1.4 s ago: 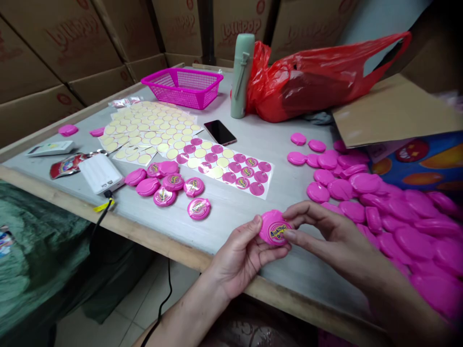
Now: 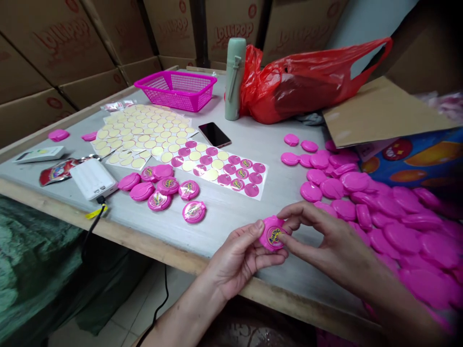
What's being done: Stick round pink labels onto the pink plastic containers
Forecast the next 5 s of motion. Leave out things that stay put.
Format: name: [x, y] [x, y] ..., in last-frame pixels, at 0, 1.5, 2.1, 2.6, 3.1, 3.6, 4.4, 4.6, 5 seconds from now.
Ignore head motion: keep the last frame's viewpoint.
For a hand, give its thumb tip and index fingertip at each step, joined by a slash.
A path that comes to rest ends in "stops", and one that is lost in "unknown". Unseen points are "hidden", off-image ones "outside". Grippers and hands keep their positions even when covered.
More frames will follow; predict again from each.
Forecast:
pink round plastic container: [272, 233] [265, 229] [263, 226] [259, 222] [255, 219] [254, 217] [264, 225] [267, 226] [270, 228]
round pink logo label: [275, 236] [270, 232] [265, 231] [262, 230] [259, 231] [261, 235] [274, 236] stops
left hand: [264, 223]/[278, 229] [254, 218]/[272, 220] [255, 218]/[269, 222] [247, 214]/[261, 213] [242, 212]/[257, 210] [238, 209]/[257, 208] [257, 216]/[268, 218] [259, 217]/[271, 220] [262, 219]/[274, 223]
right hand: [280, 232]/[278, 221] [271, 235]/[279, 188] [277, 224]/[272, 225] [278, 231]/[268, 235] [278, 233]/[266, 239] [280, 236]/[266, 243] [277, 231]/[275, 211] [276, 232]/[279, 220] [277, 230]/[280, 218]

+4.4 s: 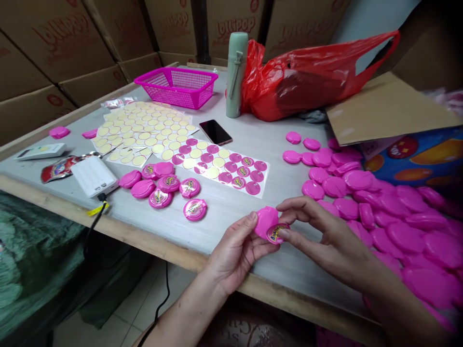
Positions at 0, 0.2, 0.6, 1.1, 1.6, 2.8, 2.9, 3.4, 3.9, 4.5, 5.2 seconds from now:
round pink logo label: [276, 234] [277, 234] [278, 232] [276, 231] [268, 229] [260, 227] [262, 228] [258, 226] [263, 225] [269, 225] [270, 231]
left hand: [258, 214]/[270, 216] [261, 215]/[273, 218] [264, 217]/[276, 221] [266, 218]/[278, 221] [260, 217]/[270, 216] [255, 219]/[262, 210] [255, 219]/[266, 212] [250, 216]/[271, 216] [252, 214]/[275, 219] [253, 212]/[274, 219] [255, 214]/[279, 224]
right hand: [279, 230]/[278, 210] [279, 231]/[281, 218] [279, 228]/[282, 216] [278, 225]/[281, 217] [274, 223]/[281, 214] [266, 219]/[271, 208] [265, 222]/[265, 203] [288, 195]/[273, 202] [277, 247]/[266, 200] [282, 239]/[274, 200] [268, 246]/[263, 209]

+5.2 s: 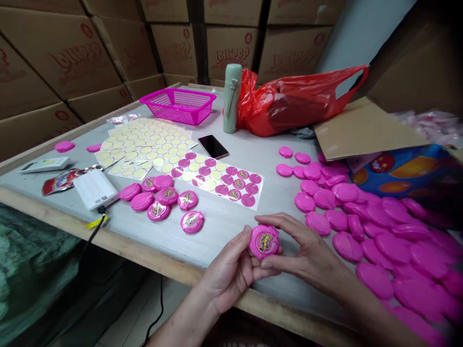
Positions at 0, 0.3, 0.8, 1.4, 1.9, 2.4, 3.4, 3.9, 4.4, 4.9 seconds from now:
pink round plastic container: [264, 242] [265, 245] [275, 258] [137, 178] [133, 169] stops
sheet of round pink labels: [216, 178] [216, 178] [216, 178] [216, 178] [226, 180] [265, 227] [231, 219] [239, 220] [238, 216] [237, 213]
round pink logo label: [265, 243] [264, 246] [278, 258] [185, 200] [133, 168] stops
round pink logo label: [243, 174] [243, 174] [243, 174] [243, 174] [262, 193] [291, 223] [263, 215] [270, 220] [286, 195] hidden
round pink logo label: [239, 184] [239, 184] [239, 184] [239, 184] [245, 188] [246, 198] [250, 227] [255, 231] [259, 228] [260, 234]
round pink logo label: [234, 195] [234, 195] [234, 195] [234, 195] [238, 199] [274, 239] [235, 242] [239, 245] [244, 243] [250, 253]
left hand: [249, 226]/[271, 235] [252, 229]/[271, 234] [271, 251]/[281, 251] [140, 183]/[139, 174] [222, 227]/[222, 211] [268, 232]/[270, 222] [238, 214]/[233, 206] [243, 216]/[237, 206] [244, 214]/[240, 203] [263, 223]/[261, 217]
right hand: [261, 258]/[256, 221] [253, 260]/[253, 225] [266, 226]/[262, 241] [246, 185]/[244, 183] [238, 176]/[245, 173] [290, 226]/[286, 204] [298, 226]/[292, 219] [298, 223]/[293, 212] [293, 232]/[296, 211] [275, 238]/[271, 216]

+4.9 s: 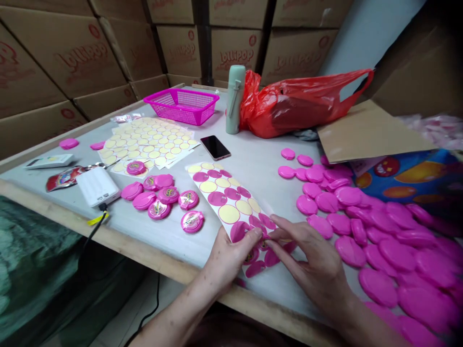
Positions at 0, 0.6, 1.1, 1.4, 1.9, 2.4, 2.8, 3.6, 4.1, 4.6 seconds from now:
pink round plastic container: [287, 172] [287, 172] [287, 172] [287, 172] [287, 172] [287, 172] [287, 172] [287, 170] [304, 272] [282, 274]
sheet of round pink labels: [237, 214] [238, 219] [230, 221] [243, 211] [240, 212] [241, 212] [256, 214] [232, 169] stops
round pink logo label: hidden hidden hidden [270, 203] [258, 217] [271, 200] [248, 224] outside [354, 181] [337, 173]
round pink logo label: [261, 236] [263, 243] [276, 234] hidden hidden hidden hidden [413, 174] [314, 201] [301, 190]
round pink logo label: [250, 254] [247, 255] [239, 245] [255, 246] [253, 246] [256, 246] [287, 234] [373, 201] [293, 236] [288, 224]
left hand: [264, 225]/[261, 219] [257, 221]/[253, 212] [244, 213]/[236, 204] [258, 219]/[263, 210] [265, 227]/[265, 223] [261, 223]/[260, 215] [262, 224]/[259, 226] [295, 170]/[290, 162] [349, 311]/[298, 259] [275, 268]/[284, 247]
right hand: [276, 240]/[273, 217] [270, 240]/[267, 219] [280, 246]/[282, 234] [268, 247]/[278, 221] [266, 251]/[258, 239] [265, 242]/[272, 218] [262, 254]/[253, 247] [385, 204]/outside [306, 235]/[356, 191] [298, 224]/[340, 179]

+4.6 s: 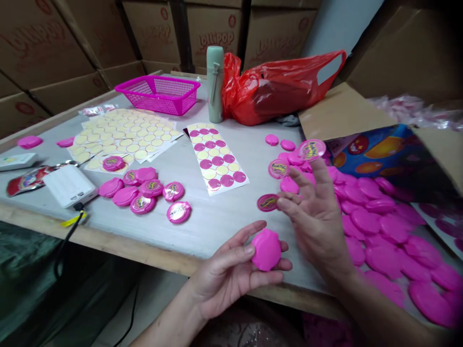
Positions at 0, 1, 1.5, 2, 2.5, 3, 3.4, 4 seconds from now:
pink round plastic container: [265, 250] [252, 223] [255, 224] [254, 224] [253, 223] [251, 222] stops
round pink logo label: [312, 150] [278, 161] [275, 166] [273, 168] [274, 169] [274, 168] [275, 166] [299, 173]
round pink logo label: [279, 169] [260, 181] [258, 187] [258, 187] [259, 188] [261, 182] [265, 178] [261, 187]
round pink logo label: [268, 202] [263, 230] [258, 226] [257, 224] [255, 225] [254, 224] [255, 224] [249, 224]
left hand: [257, 244]/[267, 225] [241, 216]/[250, 210] [244, 220]/[252, 211] [245, 222]/[251, 211] [244, 221]/[250, 211] [242, 219]/[249, 210] [241, 220]/[250, 212] [239, 216]/[249, 209]
right hand: [277, 202]/[314, 155] [270, 222]/[287, 166] [265, 217]/[282, 169] [263, 217]/[280, 173] [260, 215]/[278, 174] [258, 217]/[276, 176] [260, 217]/[273, 176] [265, 226]/[293, 184]

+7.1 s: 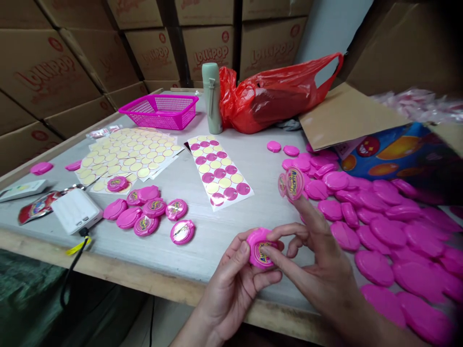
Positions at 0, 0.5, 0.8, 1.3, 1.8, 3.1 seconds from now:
pink round plastic container: [261, 248] [265, 252] [268, 254] [260, 244] [271, 253] [142, 214]
round pink logo label: [294, 183] [282, 176] [279, 179] [265, 188] [271, 177] [271, 125]
round pink logo label: [283, 184] [264, 197] [256, 215] hidden hidden hidden
round pink logo label: [265, 253] [268, 256] [268, 257] [260, 244] [271, 262] hidden
left hand: [250, 242]/[263, 234] [251, 244]/[266, 236] [252, 241]/[270, 236] [245, 236]/[257, 228] [262, 251]/[267, 236] [166, 213]/[159, 198]
right hand: [270, 243]/[296, 196] [262, 246]/[285, 184] [274, 213]/[281, 183] [265, 285]/[267, 197] [255, 242]/[273, 183] [261, 156]/[271, 130]

